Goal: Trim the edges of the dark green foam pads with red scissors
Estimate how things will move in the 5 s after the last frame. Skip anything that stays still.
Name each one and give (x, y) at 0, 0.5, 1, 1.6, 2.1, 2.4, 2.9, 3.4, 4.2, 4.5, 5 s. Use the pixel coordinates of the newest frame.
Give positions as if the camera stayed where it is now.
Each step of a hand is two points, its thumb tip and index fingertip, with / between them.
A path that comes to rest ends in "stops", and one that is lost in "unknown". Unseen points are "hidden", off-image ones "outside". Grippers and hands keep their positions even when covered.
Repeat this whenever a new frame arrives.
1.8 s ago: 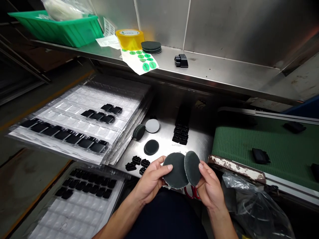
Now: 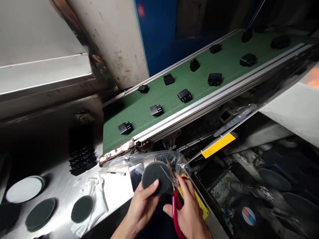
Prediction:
large dark green foam pad: (157, 179) (158, 182) (158, 185) (160, 185) (159, 186) (161, 187) (160, 188) (161, 191) stops
red-handled scissors: (176, 193) (177, 191) (178, 193) (179, 191) (179, 193) (178, 190) (179, 192) stops
left hand: (159, 180)/(156, 167) (161, 183)/(157, 171) (162, 184)/(159, 173) (163, 186)/(161, 179) (161, 182)/(162, 179) (162, 184)/(162, 180) (163, 184)/(162, 179) (163, 185)/(163, 180) (163, 184)/(161, 178) (164, 186)/(159, 175) (164, 185)/(161, 175)
right hand: (172, 208)/(177, 175) (169, 204)/(177, 173) (174, 208)/(177, 179) (172, 209)/(177, 178) (175, 210)/(178, 182) (169, 212)/(178, 175) (173, 212)/(177, 180) (171, 216)/(177, 179) (177, 206)/(178, 193) (173, 217)/(180, 178) (170, 220)/(180, 176)

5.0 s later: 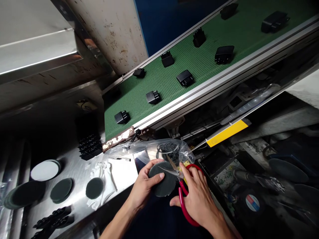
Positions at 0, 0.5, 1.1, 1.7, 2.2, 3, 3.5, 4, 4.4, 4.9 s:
left hand: (165, 173)/(163, 162) (164, 173)/(163, 163) (165, 173)/(163, 170) (165, 174)/(164, 167) (166, 177)/(163, 170) (167, 176)/(162, 166) (167, 176)/(161, 167) (164, 173)/(164, 168) (164, 172)/(161, 167) (165, 174)/(161, 166)
right hand: (171, 203)/(181, 164) (174, 202)/(180, 169) (171, 205)/(180, 165) (178, 202)/(180, 171) (175, 201)/(179, 170) (174, 199)/(178, 168) (174, 203)/(179, 168) (176, 199)/(179, 169) (174, 203)/(178, 167) (175, 202)/(177, 168)

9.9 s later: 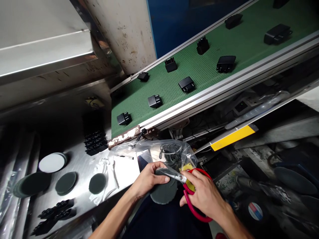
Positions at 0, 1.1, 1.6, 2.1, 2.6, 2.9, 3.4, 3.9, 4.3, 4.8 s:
large dark green foam pad: (163, 187) (164, 183) (163, 185) (163, 186) (161, 188) (160, 181) (159, 180) (160, 182) (160, 184) (161, 186)
left hand: (172, 180)/(168, 174) (171, 174)/(169, 169) (170, 175)/(169, 172) (168, 176)/(167, 166) (167, 183)/(166, 162) (165, 174)/(162, 166) (163, 172)/(159, 165) (166, 176)/(162, 167) (166, 176)/(161, 168) (167, 178)/(162, 170)

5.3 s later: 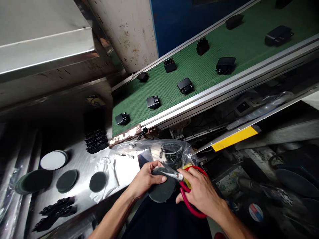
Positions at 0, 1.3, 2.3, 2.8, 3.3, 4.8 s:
large dark green foam pad: (161, 186) (152, 181) (136, 187) (135, 188) outside (49, 198)
red-handled scissors: (183, 180) hidden (187, 182) (186, 177) (134, 185) (123, 165)
left hand: (169, 179)/(164, 172) (154, 171)/(149, 164) (134, 178)/(139, 172) (134, 184)/(136, 176) outside (44, 193)/(58, 189)

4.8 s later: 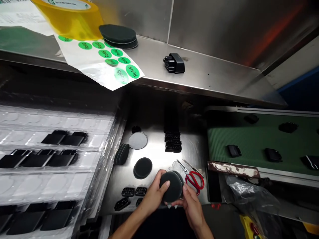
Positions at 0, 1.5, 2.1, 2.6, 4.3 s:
large dark green foam pad: (171, 187) outside (193, 197) stops
stack of dark green foam pads: (143, 168) hidden (166, 181) hidden hidden
black plug adapter shell: (234, 151) (234, 151) (234, 151) (223, 145) hidden
black plug adapter shell: (273, 155) (273, 155) (273, 155) (273, 155) (259, 147)
black plug adapter shell: (251, 119) (251, 119) (251, 119) (251, 119) (246, 115)
right hand: (185, 186)/(178, 183) outside/(211, 217) (224, 183)/(219, 175) (226, 149)/(236, 137) (259, 148)/(275, 140)

